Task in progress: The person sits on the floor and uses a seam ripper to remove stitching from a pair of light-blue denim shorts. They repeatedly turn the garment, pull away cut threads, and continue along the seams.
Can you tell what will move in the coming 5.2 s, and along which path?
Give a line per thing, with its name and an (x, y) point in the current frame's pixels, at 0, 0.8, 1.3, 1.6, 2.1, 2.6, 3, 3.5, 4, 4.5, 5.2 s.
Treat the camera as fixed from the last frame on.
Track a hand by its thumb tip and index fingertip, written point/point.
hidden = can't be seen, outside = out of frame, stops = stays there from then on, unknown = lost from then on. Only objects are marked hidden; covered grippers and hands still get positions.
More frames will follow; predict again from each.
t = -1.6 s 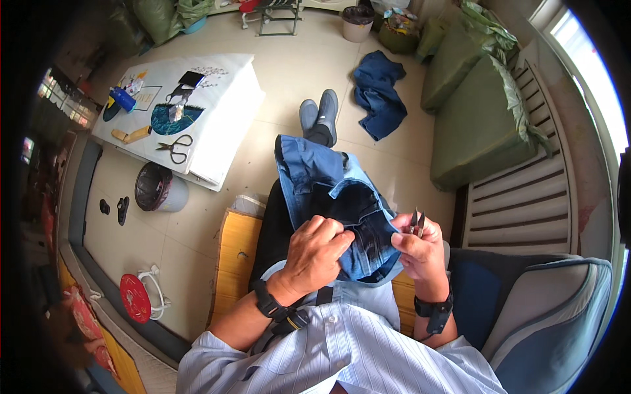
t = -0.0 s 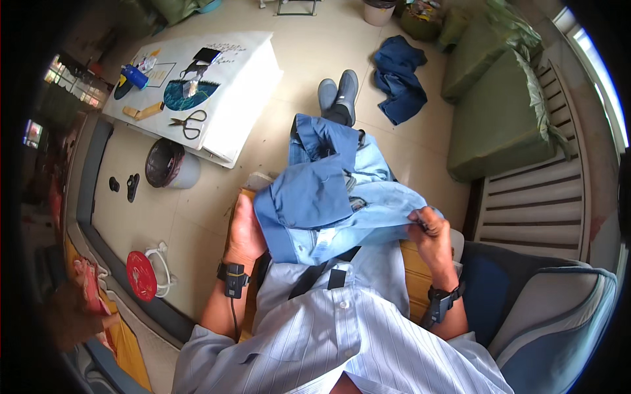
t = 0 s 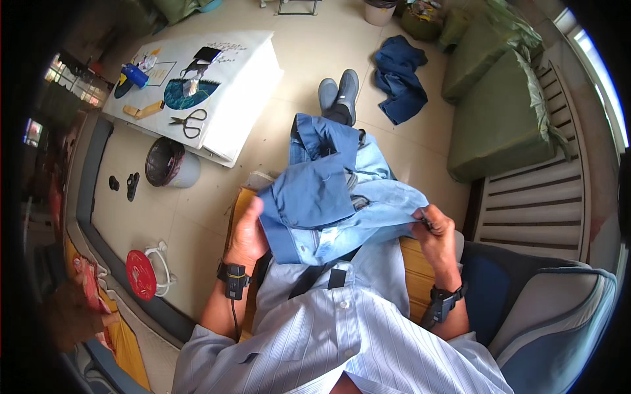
light-blue denim garment, inside out: (340, 197) (351, 201) (348, 206) (348, 202) (349, 202) (356, 200) (344, 205) (340, 201) (340, 197) stops
small black thread snips: (426, 221) (389, 197) (359, 207) (367, 234) (375, 216) (347, 240) (345, 258) (342, 214) (337, 231) (324, 229) (321, 230)
left hand: (258, 199)/(279, 189) (312, 273)/(316, 264) (292, 203)/(304, 203) (302, 205)/(305, 192) (301, 227)/(305, 205) (304, 224)/(308, 209) (268, 244)/(276, 217) (277, 248)/(285, 224) (292, 236)/(298, 215) stops
right hand: (414, 227)/(417, 221) (377, 204)/(380, 205) (351, 224)/(356, 219) (356, 251)/(362, 248) (374, 220)/(371, 230) (350, 243)/(342, 243) (347, 266)/(339, 258) (345, 225)/(344, 214) (338, 242)/(336, 230) (328, 241)/(332, 227) (326, 242)/(329, 230)

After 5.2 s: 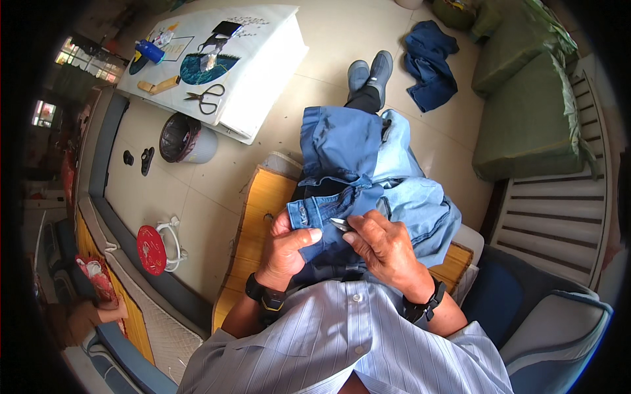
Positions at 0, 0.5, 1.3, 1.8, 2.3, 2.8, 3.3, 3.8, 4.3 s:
small black thread snips: (343, 225) (357, 223) (351, 222) (338, 220) (338, 220) (348, 212) (342, 219) (333, 224) (333, 223)
right hand: (348, 238)/(352, 226) (356, 232)/(356, 224) (350, 232)/(351, 223) (340, 234)/(344, 220) (339, 232)/(344, 220) (350, 224)/(349, 220) (345, 231)/(351, 218) (337, 239)/(342, 224) (337, 238)/(342, 225)

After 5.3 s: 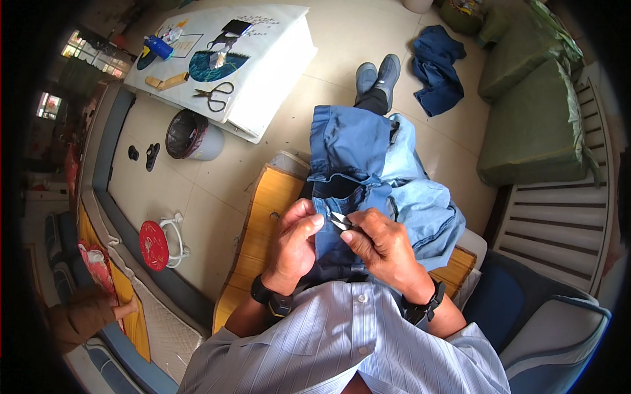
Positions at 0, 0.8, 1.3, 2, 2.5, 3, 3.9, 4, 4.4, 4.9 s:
small black thread snips: (342, 222) (346, 219) (347, 217) (348, 215) (345, 216) (347, 215) (416, 181) (413, 180) (418, 206) (418, 234)
left hand: (317, 219)/(324, 214) (323, 219)/(321, 216) (324, 217)/(322, 216) (328, 216)/(331, 214) (328, 219)/(330, 209) (332, 218)/(329, 212) (291, 191)/(289, 178) (303, 184)/(303, 168) (360, 183)/(343, 192) (363, 162)/(365, 172)
right hand: (346, 236)/(351, 222) (347, 237)/(355, 221) (347, 233)/(352, 217) (349, 231)/(354, 219) (348, 232)/(353, 222) (347, 229)/(353, 219) (407, 190)/(411, 175) (407, 191)/(409, 175) (405, 206)/(409, 205) (403, 240)/(411, 235)

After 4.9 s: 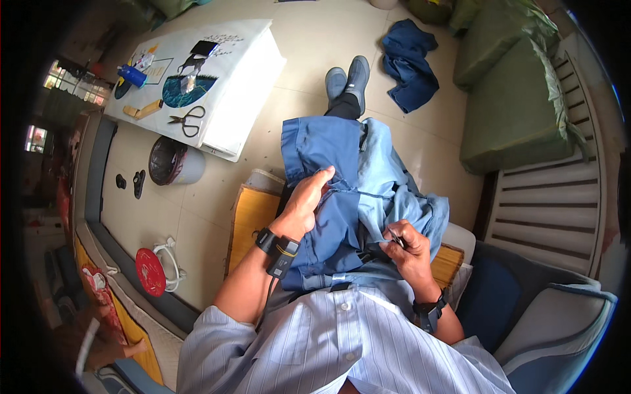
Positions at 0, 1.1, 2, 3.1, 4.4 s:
small black thread snips: (397, 238) (376, 212) (382, 186) (382, 208) (370, 210)
left hand: (334, 173)/(337, 182) (337, 198)/(334, 202) (335, 206)/(334, 200) (346, 205)/(344, 197) (342, 207)/(336, 207)
right hand: (383, 245)/(390, 241) (362, 216)/(367, 207) (368, 202)/(372, 191) (391, 199)/(375, 205) (373, 204)/(366, 213)

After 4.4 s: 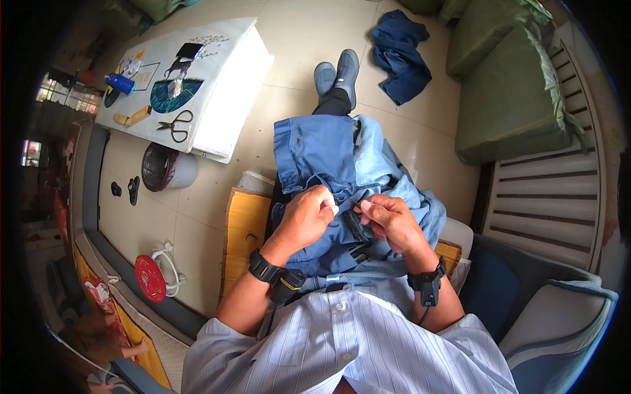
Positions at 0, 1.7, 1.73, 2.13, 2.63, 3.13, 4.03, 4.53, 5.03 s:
light-blue denim garment, inside out: (353, 190) (354, 189) (354, 189) (354, 189) (352, 190) (350, 194) (349, 193) (347, 196) (326, 201)
small black thread snips: (363, 209) (358, 209) (358, 209) (356, 210) (359, 212) (370, 198) (362, 200) (405, 194) (421, 208)
left hand: (334, 207)/(328, 207) (334, 208)/(334, 201) (334, 207)/(334, 201) (334, 209)/(332, 203) (309, 208)/(305, 200) (284, 203)/(276, 196) (315, 197)/(315, 197) (271, 232)/(270, 230) (228, 196)/(237, 186)
right hand: (366, 203)/(359, 212) (356, 206)/(355, 216) (356, 206)/(355, 216) (354, 205)/(353, 213) (363, 206)/(361, 211) (377, 199)/(369, 192) (367, 201)/(360, 196) (391, 206)/(391, 196) (412, 215)/(414, 202)

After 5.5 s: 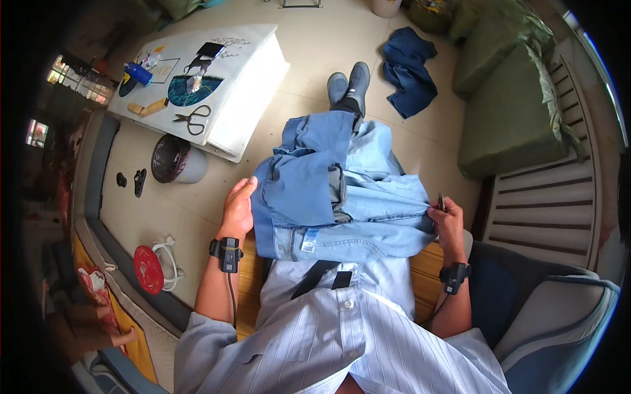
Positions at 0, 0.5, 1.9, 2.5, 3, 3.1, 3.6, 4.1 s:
light-blue denim garment, inside out: (340, 192) (342, 191) (332, 183) (338, 181) stops
small black thread snips: (441, 204) (354, 192) (351, 183) (360, 184) (381, 185) (387, 195) (373, 217) (377, 217)
left hand: (253, 179)/(256, 177) (282, 245)/(282, 224) (332, 267)/(336, 266) (318, 217)/(335, 213) (315, 221)/(328, 215) stops
right hand: (431, 210)/(433, 209) (347, 197)/(355, 187) (338, 202)/(346, 194) (343, 203)/(356, 194) (356, 198)/(364, 192) (358, 209)/(367, 198) (356, 223)/(356, 211) (360, 223)/(358, 211)

